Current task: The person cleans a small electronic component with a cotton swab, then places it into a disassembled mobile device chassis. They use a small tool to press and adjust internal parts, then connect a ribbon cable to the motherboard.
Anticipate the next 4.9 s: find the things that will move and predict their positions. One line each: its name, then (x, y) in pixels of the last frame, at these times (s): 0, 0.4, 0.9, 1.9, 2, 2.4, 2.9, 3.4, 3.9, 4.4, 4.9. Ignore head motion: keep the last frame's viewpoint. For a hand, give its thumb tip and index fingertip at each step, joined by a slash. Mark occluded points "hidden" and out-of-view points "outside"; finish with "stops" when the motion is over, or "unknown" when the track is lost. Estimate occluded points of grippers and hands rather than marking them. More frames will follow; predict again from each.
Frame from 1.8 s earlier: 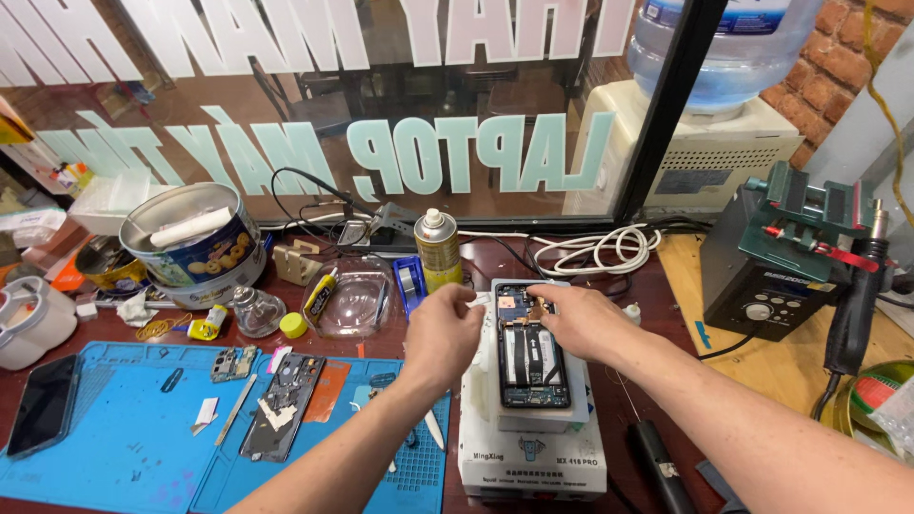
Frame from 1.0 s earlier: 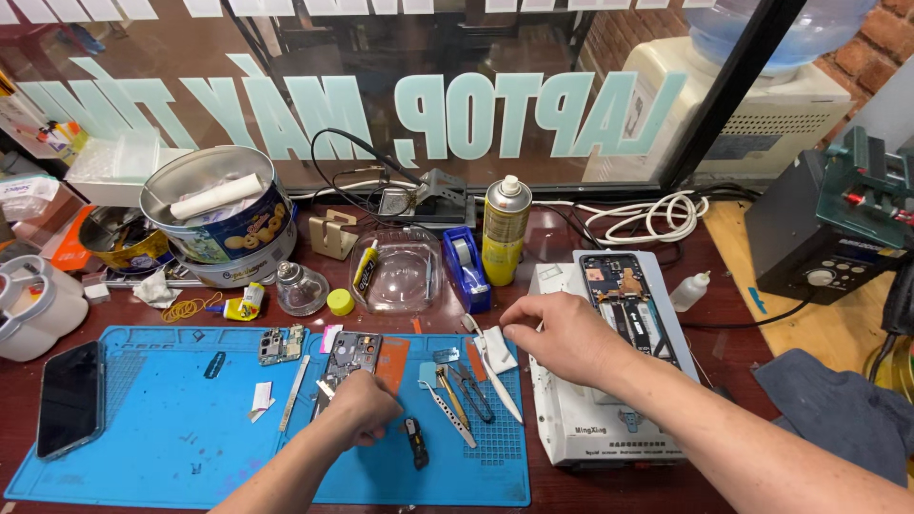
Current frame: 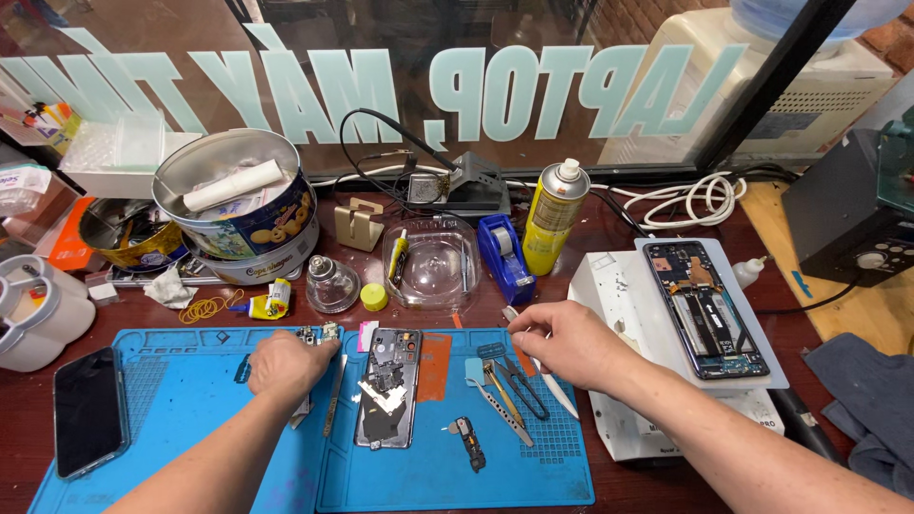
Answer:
small phone motherboard with camera modules: (310, 340) (304, 327) (551, 272) (672, 248) (670, 253) (668, 255) (667, 254) (665, 258) (663, 260) (658, 261) (655, 262)
left hand: (337, 344)/(290, 348) (327, 333)/(289, 346) (548, 263)/(530, 272) (634, 255)/(626, 237) (631, 262)/(624, 245) (630, 261)/(626, 250) (634, 257)/(628, 250) (634, 260)/(627, 257) (631, 267)/(620, 254) (631, 276)/(608, 245) (631, 270)/(608, 250)
right hand: (517, 340)/(512, 341) (522, 336)/(515, 333) (553, 301)/(546, 234) (689, 255)/(679, 223) (688, 261)/(679, 229) (684, 263)/(679, 229) (679, 259)/(671, 232) (680, 260)/(669, 236) (677, 266)/(667, 240) stops

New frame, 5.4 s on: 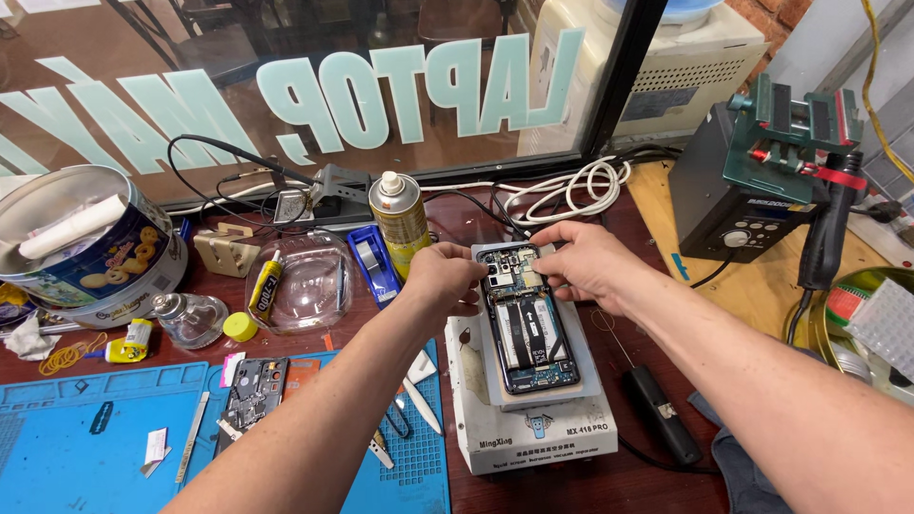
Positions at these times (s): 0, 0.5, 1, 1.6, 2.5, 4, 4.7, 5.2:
left hand: (486, 267)/(480, 262) (486, 267)/(474, 263) (479, 279)/(471, 265) (521, 304)/(462, 259) (519, 315)/(461, 271) (502, 310)/(464, 277) (482, 295)/(469, 283) (489, 295)/(466, 281)
right hand: (533, 267)/(529, 248) (529, 268)/(531, 247) (533, 272)/(530, 246) (532, 290)/(534, 244) (524, 288)/(531, 243) (515, 296)/(532, 242) stops

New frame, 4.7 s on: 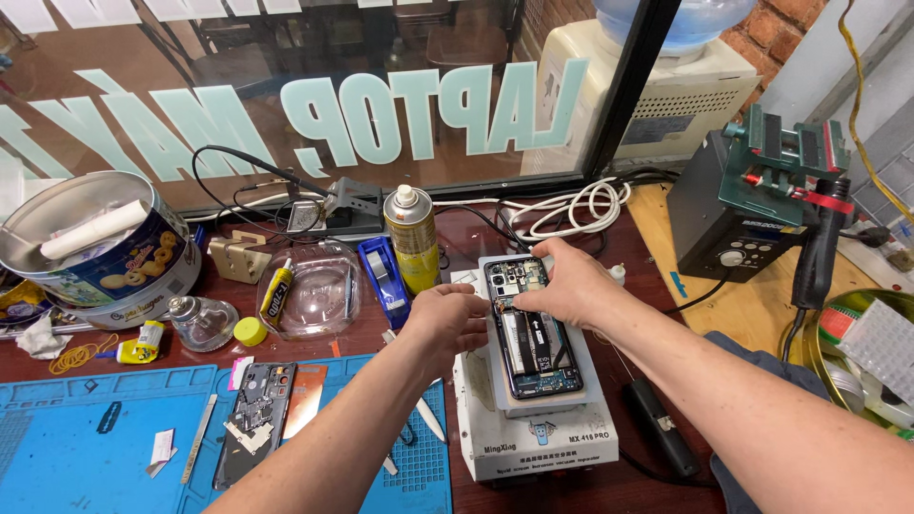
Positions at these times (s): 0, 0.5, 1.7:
right hand: (518, 305)/(537, 254) (518, 306)/(535, 255) (552, 292)/(547, 280)

